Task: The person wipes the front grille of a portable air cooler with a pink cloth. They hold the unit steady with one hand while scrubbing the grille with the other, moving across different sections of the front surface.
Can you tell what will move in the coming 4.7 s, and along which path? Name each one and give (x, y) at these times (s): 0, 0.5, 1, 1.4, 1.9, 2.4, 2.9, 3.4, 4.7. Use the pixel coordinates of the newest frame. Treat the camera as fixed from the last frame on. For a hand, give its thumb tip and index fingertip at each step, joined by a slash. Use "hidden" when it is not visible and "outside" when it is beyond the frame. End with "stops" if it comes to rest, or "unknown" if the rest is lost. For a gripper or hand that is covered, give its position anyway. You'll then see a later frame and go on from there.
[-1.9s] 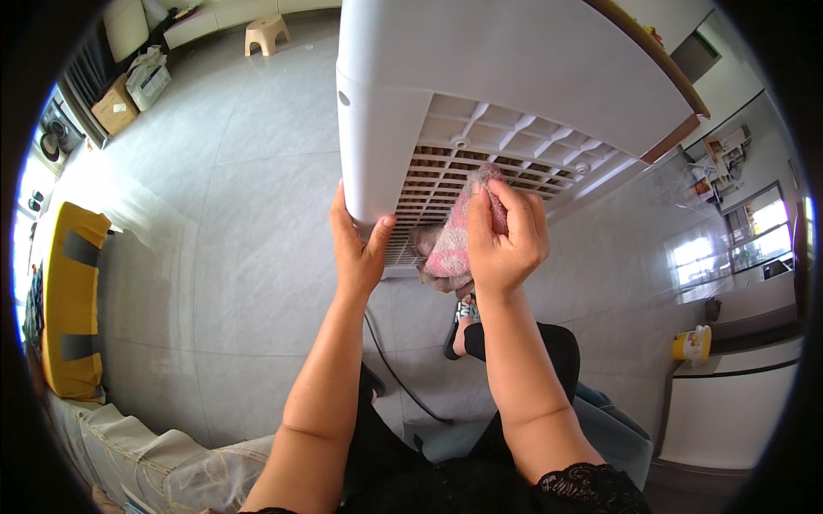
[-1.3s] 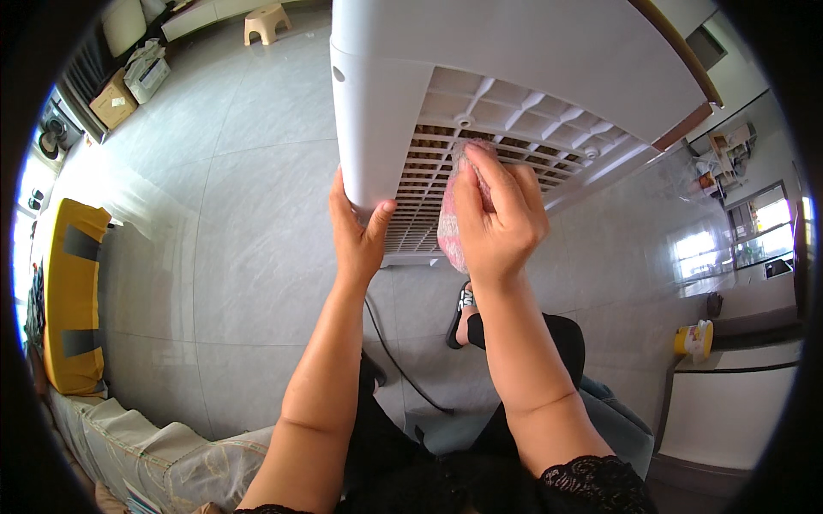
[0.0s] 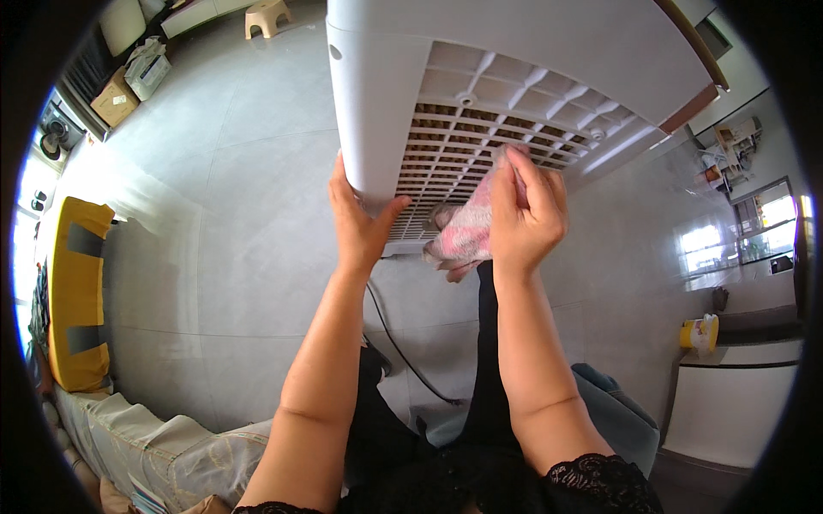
pink cloth: (471, 225) (475, 223) (431, 208) (435, 222) (432, 224) (439, 227) (445, 231) (426, 222) (428, 238)
right hand: (492, 163)/(498, 151) (492, 163)/(494, 150) (449, 165)/(453, 148) (446, 166)/(451, 156) (450, 171)/(455, 160) (456, 177)/(462, 164) (454, 187)/(465, 173) (435, 181)/(437, 168) (443, 195)/(447, 190)

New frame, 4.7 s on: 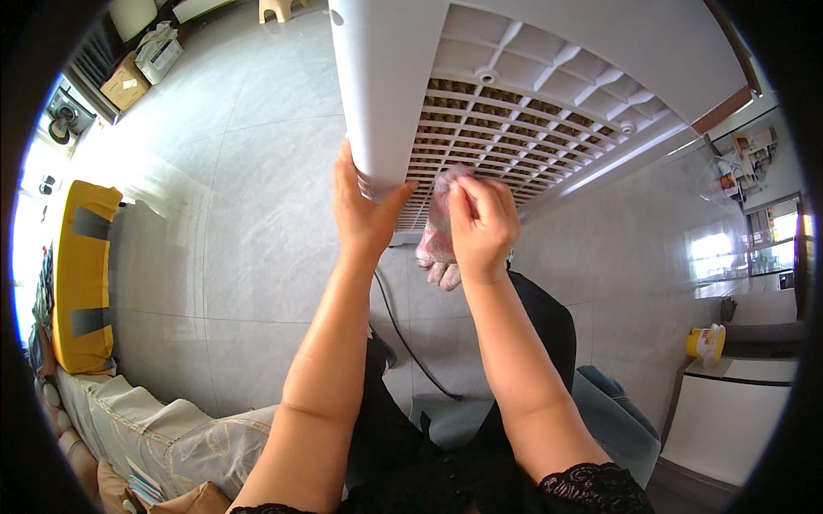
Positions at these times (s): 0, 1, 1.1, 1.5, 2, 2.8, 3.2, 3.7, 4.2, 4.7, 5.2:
pink cloth: (440, 231) (426, 226) (426, 224) (426, 229) (446, 237) (458, 237) (454, 237) (468, 235) (453, 233) (456, 236) (459, 236)
left hand: (409, 186)/(355, 139) (412, 185)/(356, 139) (411, 186)/(356, 138) (411, 185)/(358, 137) (411, 189)/(355, 159) (443, 199)/(432, 195) (433, 192)/(423, 192) (446, 199)/(436, 198) (443, 203)/(434, 202) (437, 194)/(430, 195) (435, 197)/(439, 201)
right hand: (458, 185)/(462, 180) (444, 185)/(449, 181) (447, 187)/(450, 183) (436, 189)/(440, 185) (457, 193)/(461, 184) (518, 184)/(524, 173) (512, 182)/(518, 174) (514, 180)/(519, 175) stops

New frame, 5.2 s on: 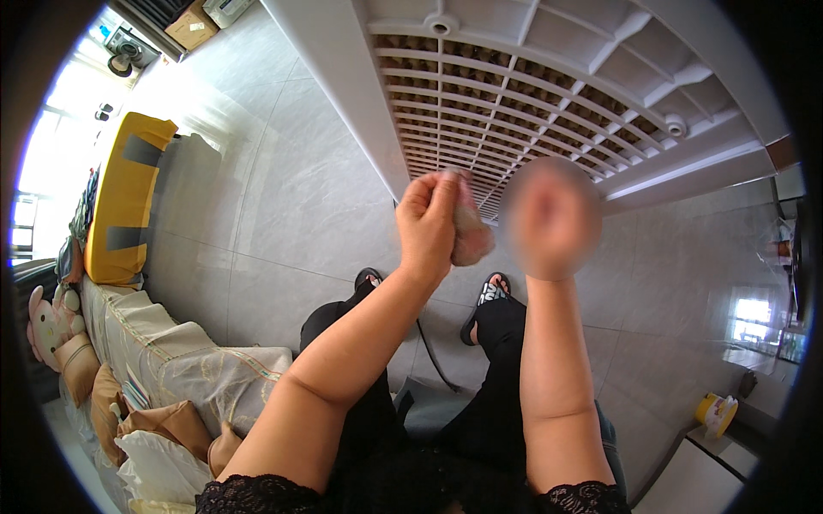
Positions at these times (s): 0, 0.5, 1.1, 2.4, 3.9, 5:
pink cloth: (468, 224) (473, 227) (469, 217) (480, 224) (487, 237) (475, 235)
left hand: (448, 175)/(454, 181) (440, 171)/(451, 172) (458, 171)/(456, 172) (458, 177)/(460, 183) (467, 190)/(473, 196) (462, 188)/(463, 197)

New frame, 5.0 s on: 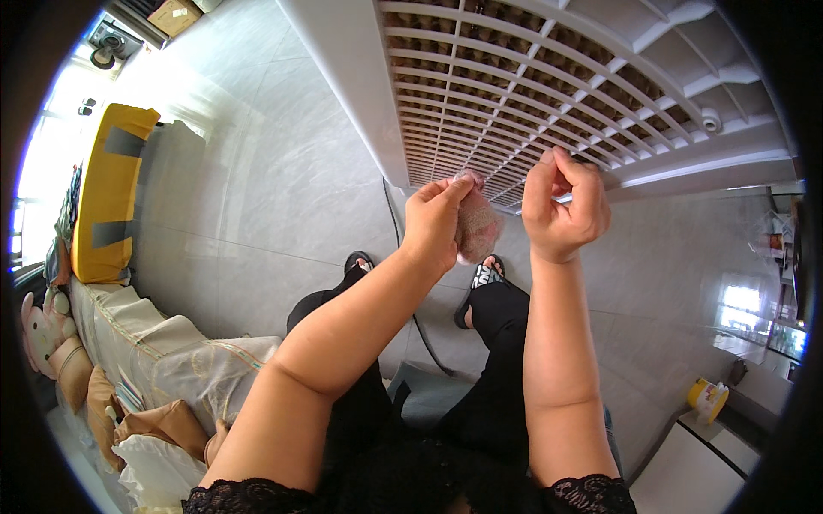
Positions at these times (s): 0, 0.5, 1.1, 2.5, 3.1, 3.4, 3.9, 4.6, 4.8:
pink cloth: (476, 220) (467, 198) (486, 207) (466, 197) (471, 197) (468, 191) (467, 213) (463, 208) (473, 212)
left hand: (461, 169)/(462, 179) (447, 154)/(450, 162) (471, 175)/(468, 180) (447, 163)/(443, 165) (455, 157)/(451, 163) (453, 155)/(449, 160) (456, 170)/(454, 178) (445, 162)/(447, 172) (460, 167)/(460, 175)

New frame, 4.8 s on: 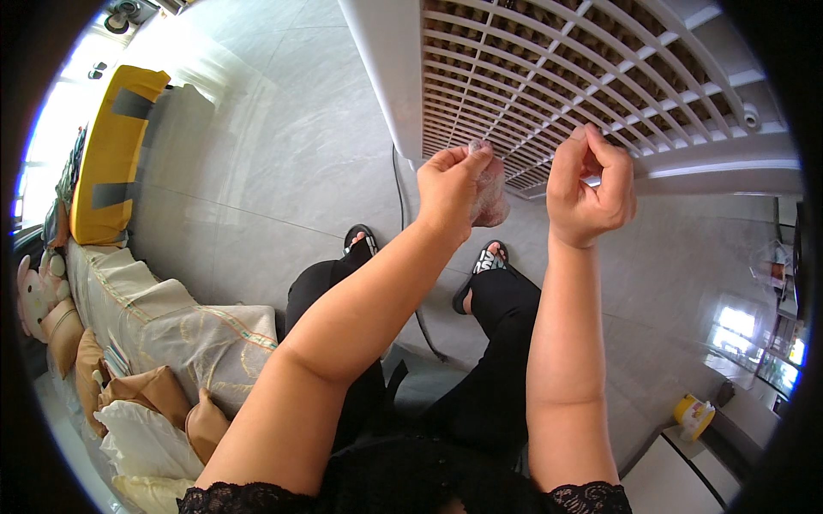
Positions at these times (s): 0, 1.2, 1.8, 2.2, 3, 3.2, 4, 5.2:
pink cloth: (487, 189) (478, 187) (483, 190) (469, 181) (460, 181) (470, 191) (484, 199) (461, 185)
left hand: (478, 140)/(477, 148) (464, 140)/(470, 152) (469, 150)/(470, 158) (457, 148)/(460, 154) (455, 155)/(453, 156) (456, 155)/(455, 157) (469, 164)/(469, 169) (459, 167)/(455, 169)

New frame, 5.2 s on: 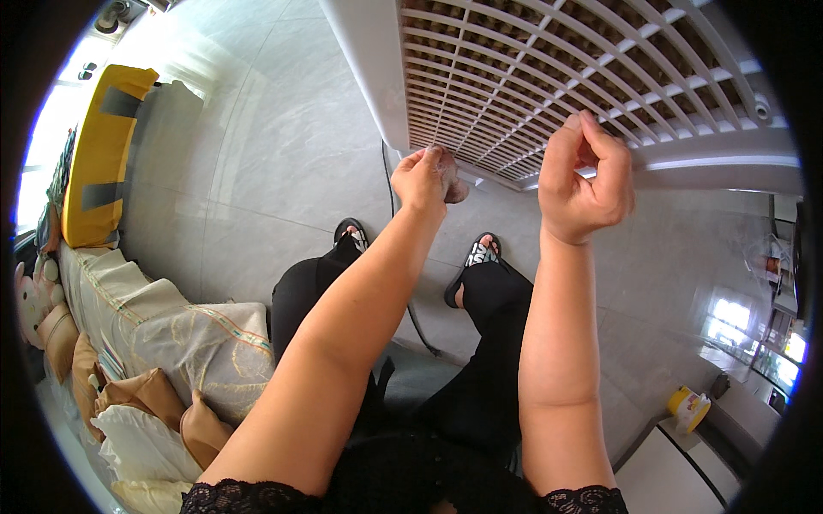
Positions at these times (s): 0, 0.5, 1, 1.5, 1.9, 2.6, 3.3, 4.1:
pink cloth: (450, 177) (466, 195) (469, 192) (452, 193) (475, 215) (632, 102) (593, 142) (590, 157)
left hand: (448, 159)/(444, 162) (462, 166)/(459, 166) (460, 168)/(457, 173) (441, 167)/(440, 167) (476, 186)/(473, 189) outside (598, 0)/(581, 18) (607, 7)/(581, 16)
right hand: (577, 116)/(582, 119) (577, 117)/(582, 121) (576, 116)/(581, 119) (577, 116)/(583, 118) (573, 118)/(579, 122) (736, 206)/(762, 205) (724, 166)/(779, 197) (720, 101)/(769, 172)

